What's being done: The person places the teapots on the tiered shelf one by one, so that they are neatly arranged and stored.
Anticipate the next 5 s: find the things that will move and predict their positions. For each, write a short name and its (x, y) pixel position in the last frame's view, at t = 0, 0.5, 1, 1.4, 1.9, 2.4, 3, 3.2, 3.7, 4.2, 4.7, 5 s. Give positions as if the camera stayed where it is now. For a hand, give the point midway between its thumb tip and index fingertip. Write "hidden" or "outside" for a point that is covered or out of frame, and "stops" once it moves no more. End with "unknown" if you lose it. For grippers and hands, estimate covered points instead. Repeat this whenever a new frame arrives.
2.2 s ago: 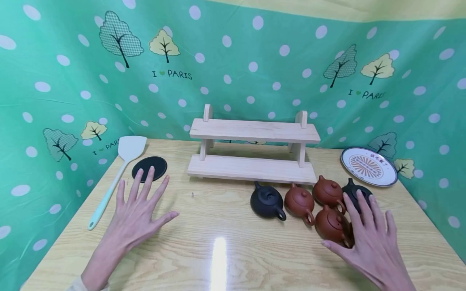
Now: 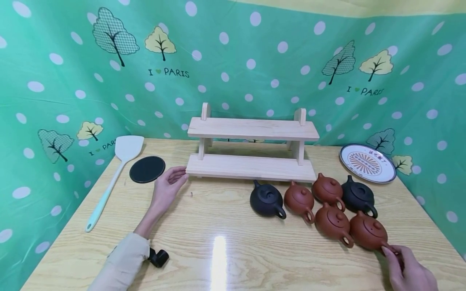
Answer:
reddish-brown clay teapot: (368, 232) (369, 227) (370, 222) (354, 209) (333, 196) (320, 186) (300, 171) (293, 167) (278, 154) (265, 142) (252, 134) (244, 131)

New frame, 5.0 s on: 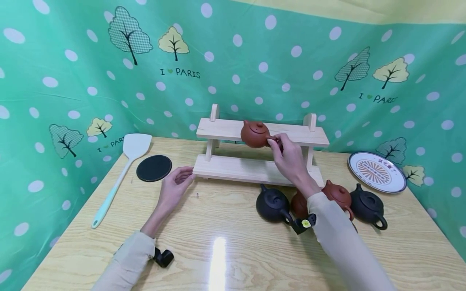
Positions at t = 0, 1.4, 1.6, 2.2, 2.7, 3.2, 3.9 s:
reddish-brown clay teapot: (255, 134) (240, 124) stops
right hand: (268, 140) (249, 129) (249, 128) (264, 136) (281, 162) (287, 186) (292, 214)

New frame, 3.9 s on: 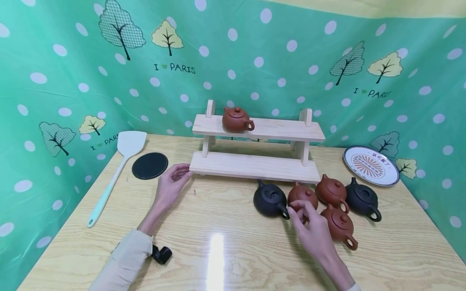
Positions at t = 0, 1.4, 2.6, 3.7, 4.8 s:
black clay teapot: (270, 200) (270, 200) (269, 200) (272, 185) (276, 154)
right hand: (289, 209) (283, 214) (286, 213) (288, 198) (292, 165)

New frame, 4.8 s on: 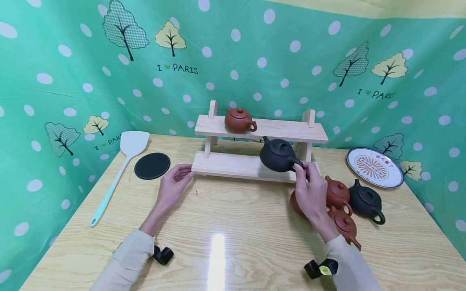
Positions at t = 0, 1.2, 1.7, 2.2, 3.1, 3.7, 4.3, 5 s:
black clay teapot: (278, 155) (276, 138) (274, 131) (272, 126) stops
right hand: (295, 166) (293, 147) (288, 139) (283, 134) (281, 131) (292, 142) (304, 162) (313, 187)

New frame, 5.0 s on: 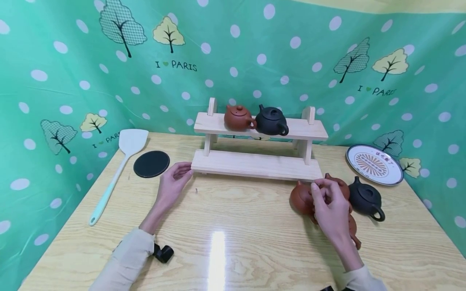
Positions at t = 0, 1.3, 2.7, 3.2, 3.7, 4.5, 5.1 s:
round reddish-brown clay teapot: (303, 199) (303, 199) (304, 199) (303, 200) (306, 193) (310, 177) (311, 160)
right hand: (313, 185) (319, 213) (310, 216) (312, 216) (314, 212) (319, 195) (319, 175)

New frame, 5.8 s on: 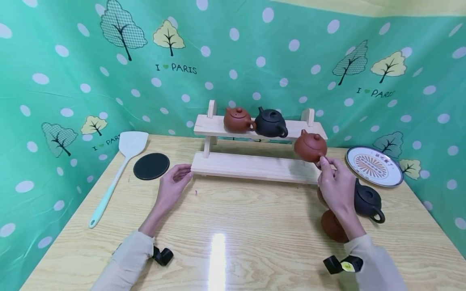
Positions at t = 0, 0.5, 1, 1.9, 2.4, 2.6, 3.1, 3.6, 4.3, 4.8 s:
round reddish-brown clay teapot: (310, 147) (309, 138) (306, 132) (303, 125) stops
right hand: (319, 161) (317, 150) (315, 143) (310, 134) (309, 131) (309, 131) (317, 135) (335, 155) (352, 188) (363, 210)

